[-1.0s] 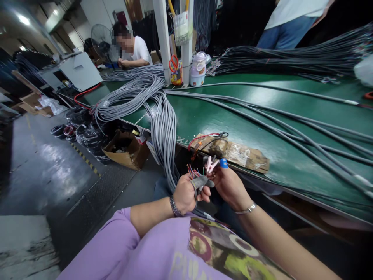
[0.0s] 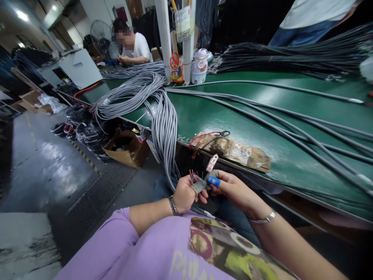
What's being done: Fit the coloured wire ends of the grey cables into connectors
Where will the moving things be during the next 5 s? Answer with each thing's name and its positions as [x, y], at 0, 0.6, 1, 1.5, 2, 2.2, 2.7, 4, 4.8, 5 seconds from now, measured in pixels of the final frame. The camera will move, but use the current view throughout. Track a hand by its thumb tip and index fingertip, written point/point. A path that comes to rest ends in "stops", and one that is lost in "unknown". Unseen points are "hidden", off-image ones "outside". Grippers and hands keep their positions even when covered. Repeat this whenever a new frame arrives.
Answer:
left hand: [207, 181]/[205, 188] [204, 179]/[205, 186] [210, 173]/[210, 180] [213, 174]/[212, 181] [209, 178]/[208, 184] [207, 173]/[207, 180] [209, 171]/[209, 179] [206, 185]/[205, 183] [210, 180]/[208, 177] [207, 182]/[206, 179]
right hand: [211, 178]/[211, 183] [216, 170]/[217, 172] [217, 158]/[211, 166] [221, 156]/[204, 164] [221, 157]/[209, 164] [219, 157]/[211, 164] [220, 154]/[209, 161] [213, 171]/[210, 178] [220, 156]/[204, 163] [225, 158]/[210, 168]

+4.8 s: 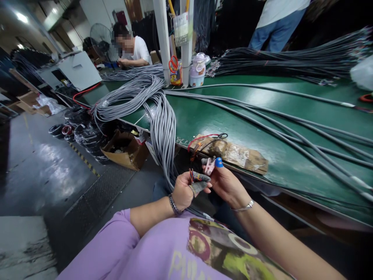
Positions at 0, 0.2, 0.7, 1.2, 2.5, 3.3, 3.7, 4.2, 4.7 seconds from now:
grey cable with coloured wire ends: [196, 182] [194, 184] [192, 183] [195, 190] [194, 191] [189, 186] [192, 189] [190, 186] [193, 190]
left hand: [208, 182]/[206, 179] [205, 184]/[205, 181] [201, 183]/[202, 180] [208, 201]/[205, 184] [204, 191]/[200, 192] [197, 185]/[194, 188] [201, 188]/[196, 193] [198, 183]/[194, 188] [202, 192]/[198, 195]
right hand: [218, 158]/[202, 165] [223, 160]/[208, 170] [226, 179]/[222, 179] [197, 190]/[199, 188] [198, 185]/[201, 186] [208, 182]/[211, 186] [199, 183]/[198, 183] [203, 185]/[206, 189] [197, 184]/[200, 186]

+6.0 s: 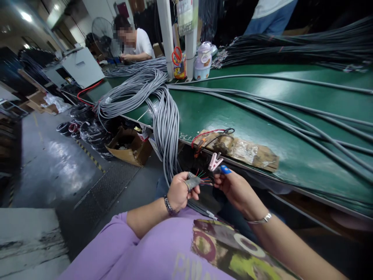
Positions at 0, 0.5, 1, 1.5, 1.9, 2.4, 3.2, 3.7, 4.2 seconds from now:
grey cable with coloured wire ends: [193, 182] [201, 179] [202, 181] [201, 180] [203, 180] [204, 189] [204, 180] [206, 181] [202, 182]
left hand: [201, 177]/[196, 184] [212, 176]/[206, 180] [214, 180]/[207, 185] [212, 176]/[205, 181] [213, 176]/[207, 182] [216, 188]/[209, 193] [217, 177]/[209, 184] [218, 178]/[212, 185] [212, 179]/[207, 185]
right hand: [220, 166]/[217, 173] [222, 154]/[209, 164] [228, 154]/[211, 162] [221, 154]/[211, 161] [222, 153]/[211, 161] [211, 181]/[214, 184] [221, 158]/[216, 168] [222, 153]/[211, 163] [224, 155]/[214, 161]

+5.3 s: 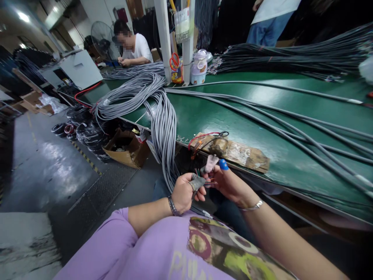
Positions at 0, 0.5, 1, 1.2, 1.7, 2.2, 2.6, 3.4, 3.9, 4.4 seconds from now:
grey cable with coloured wire ends: [196, 183] [200, 190] [202, 193] [198, 187] [200, 182] [201, 182] [197, 182] [198, 184] [201, 191] [199, 191]
left hand: [206, 179]/[201, 184] [213, 189]/[206, 193] [215, 194]/[208, 196] [207, 183]/[203, 190] [211, 177]/[208, 181] [213, 180]/[210, 184] [207, 177]/[204, 181] [206, 179]/[204, 184] [214, 191]/[207, 194] [213, 193]/[206, 198]
right hand: [219, 162]/[206, 172] [208, 178]/[209, 184] [206, 184]/[211, 187] [210, 177]/[213, 181] [217, 160]/[210, 170] [220, 157]/[203, 166] [217, 156]/[208, 165] [221, 158]/[207, 170] [211, 176]/[209, 181] [204, 185]/[209, 189]

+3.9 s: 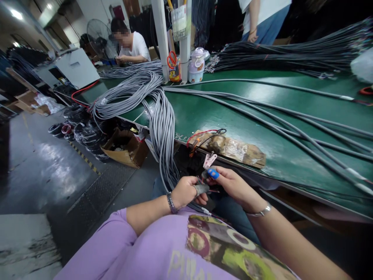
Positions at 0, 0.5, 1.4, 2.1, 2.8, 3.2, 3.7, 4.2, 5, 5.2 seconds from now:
grey cable with coloured wire ends: [199, 187] [198, 188] [192, 184] [194, 179] [198, 179] [196, 179] [198, 179] [195, 182] [198, 178] [197, 178]
left hand: [212, 187]/[206, 190] [212, 190]/[205, 194] [203, 182]/[199, 185] [205, 174]/[203, 179] [208, 175]/[205, 179] [205, 174]/[203, 179] [208, 173]/[204, 179] [203, 177]/[201, 182] [208, 173]/[204, 179] [207, 173]/[202, 178]
right hand: [209, 173]/[208, 178] [203, 182]/[207, 185] [201, 176]/[207, 183] [220, 155]/[207, 165] [218, 153]/[206, 161] [216, 154]/[208, 161] [213, 152]/[206, 158] [222, 153]/[208, 163] [213, 154]/[207, 158] [217, 154]/[207, 160]

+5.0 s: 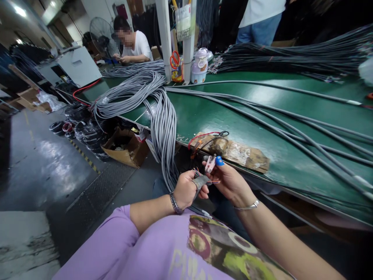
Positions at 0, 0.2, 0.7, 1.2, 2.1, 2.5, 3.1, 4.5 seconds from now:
grey cable with coloured wire ends: [199, 181] [198, 181] [201, 193] [197, 187] [189, 181] [198, 182] [199, 182] [195, 187]
left hand: [209, 176]/[205, 181] [208, 177]/[203, 181] [216, 198]/[208, 199] [208, 183]/[204, 190] [196, 175]/[196, 179] [209, 177]/[207, 182] [209, 177]/[207, 183] [205, 184]/[202, 190]
right hand: [214, 157]/[208, 161] [219, 157]/[209, 162] [202, 184]/[206, 189] [205, 182]/[207, 184] [202, 186]/[206, 188] [218, 158]/[208, 166] [218, 155]/[207, 164] [207, 178]/[207, 182]

